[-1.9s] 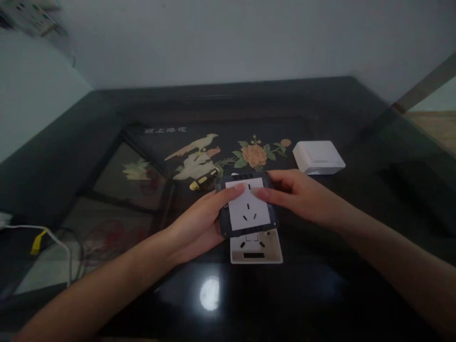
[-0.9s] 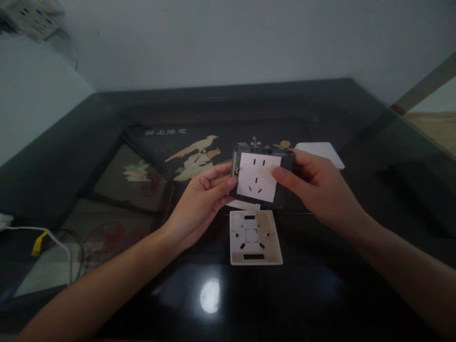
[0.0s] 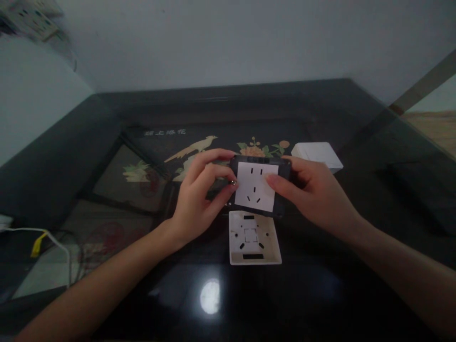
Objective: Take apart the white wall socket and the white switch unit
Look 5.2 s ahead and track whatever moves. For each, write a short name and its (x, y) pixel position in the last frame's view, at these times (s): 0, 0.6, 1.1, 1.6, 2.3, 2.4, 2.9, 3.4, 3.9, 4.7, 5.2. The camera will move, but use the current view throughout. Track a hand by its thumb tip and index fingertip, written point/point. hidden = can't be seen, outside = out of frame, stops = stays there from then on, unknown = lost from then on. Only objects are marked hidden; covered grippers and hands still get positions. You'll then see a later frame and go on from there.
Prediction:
white and dark grey socket module: (256, 186) (262, 188) (269, 193) (262, 191) (214, 177) (204, 171) (179, 173) (164, 174) (154, 176) stops
small metal screw: (233, 182) (233, 187) (222, 180) (210, 173) hidden hidden hidden hidden hidden (200, 218) hidden
left hand: (236, 184)/(235, 184) (231, 186)/(240, 188) (230, 193)/(236, 201) (200, 171)/(201, 169) (174, 200)/(178, 201) (177, 202)/(181, 205) (186, 213)/(193, 212) (188, 216)/(196, 215) (187, 216)/(192, 215) (197, 220)/(201, 215) (204, 220)/(211, 214)
right hand: (260, 176)/(268, 187) (263, 177)/(270, 188) (269, 182)/(285, 199) (268, 180)/(286, 197) (225, 166)/(232, 177) (215, 163)/(221, 173) unknown

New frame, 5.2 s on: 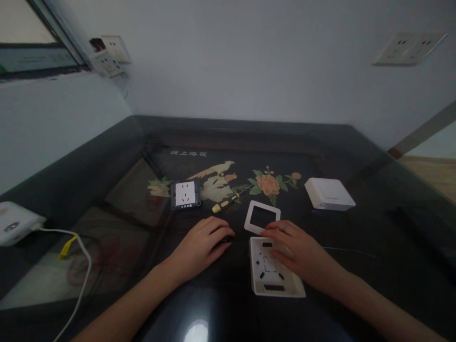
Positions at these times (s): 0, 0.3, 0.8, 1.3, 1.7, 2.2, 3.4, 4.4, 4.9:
white and dark grey socket module: (185, 195) (187, 193) (181, 192) (174, 190) (175, 190) (174, 189) (174, 189) (168, 184) (168, 184)
white open socket back box: (275, 267) (257, 270) (212, 255) (214, 222) (211, 210) (206, 194) (204, 195) (197, 198) (197, 198)
white square socket cover frame: (262, 219) (246, 222) (207, 216) (200, 197) (196, 189) (195, 177) stops
white switch unit: (329, 194) (329, 194) (329, 194) (329, 194) (329, 194) (329, 194) (326, 192) (292, 214) (289, 217)
yellow and black screwdriver: (225, 203) (225, 203) (220, 195) (222, 176) (226, 170) (235, 163) stops
left hand: (227, 242)/(234, 237) (192, 202)/(195, 188) (189, 203)/(190, 186) (182, 199)/(183, 181) (177, 198)/(181, 183) (178, 199)/(181, 183) (203, 212)/(198, 208) (172, 193)/(174, 182) (170, 194)/(169, 181)
right hand: (273, 249)/(260, 237) (259, 248)/(244, 241) (218, 233)/(206, 231) (204, 212)/(199, 203) (202, 201)/(197, 194) (199, 185)/(197, 179) (324, 203)/(325, 187) (299, 229)/(290, 206) (298, 234)/(288, 208)

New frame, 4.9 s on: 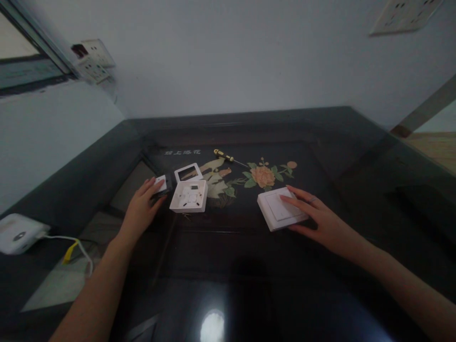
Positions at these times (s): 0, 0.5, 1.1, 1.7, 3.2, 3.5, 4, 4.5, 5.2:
white and dark grey socket module: (160, 185) (160, 188) (160, 191) (160, 195) stops
white switch unit: (281, 207) (281, 208) (281, 208) (273, 218) (242, 236) (250, 243) stops
right hand: (291, 223)/(279, 198) (291, 223)/(279, 197) (289, 226)/(280, 194) (278, 238)/(274, 200) (251, 267)/(254, 220) (257, 260)/(257, 214) (268, 261)/(252, 224) (267, 264)/(251, 223) (272, 263)/(251, 223)

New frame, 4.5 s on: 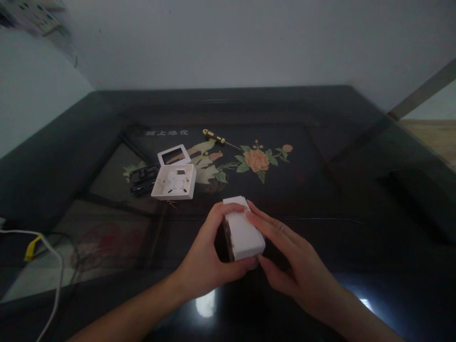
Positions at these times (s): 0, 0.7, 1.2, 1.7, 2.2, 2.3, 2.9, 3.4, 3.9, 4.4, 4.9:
white switch unit: (242, 230) (243, 231) (244, 232) (245, 232) (240, 231) (237, 228) (216, 213) (200, 199) (208, 205) stops
left hand: (255, 259)/(244, 212) (255, 257)/(247, 214) (252, 257)/(248, 218) (252, 256)/(251, 218) (246, 254)/(245, 216) (244, 251)/(243, 213) (223, 217)/(218, 186) (212, 206)/(204, 179) (221, 210)/(212, 185) stops
right hand: (261, 255)/(244, 213) (266, 254)/(244, 213) (268, 259)/(252, 228) (266, 262)/(254, 230) (261, 244)/(256, 209) (256, 208)/(249, 192) (192, 143)/(194, 137) (215, 205)/(192, 175) (223, 210)/(200, 179) (223, 209)/(198, 182) (223, 213)/(199, 182)

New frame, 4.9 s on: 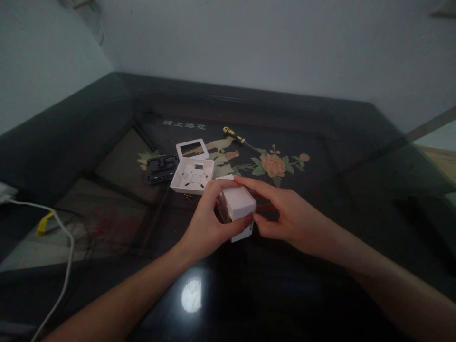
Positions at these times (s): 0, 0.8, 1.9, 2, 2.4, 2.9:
white switch unit: (237, 207) (237, 209) (242, 212) (245, 214) (248, 216) (241, 207)
left hand: (250, 216)/(239, 188) (250, 221)/(242, 195) (253, 214)/(241, 184) (257, 219)/(244, 186) (262, 226)/(246, 185) (248, 207)/(229, 170)
right hand: (253, 216)/(229, 180) (254, 225)/(230, 186) (256, 226)/(240, 181) (258, 228)/(241, 183) (262, 229)/(244, 187) (255, 238)/(251, 176)

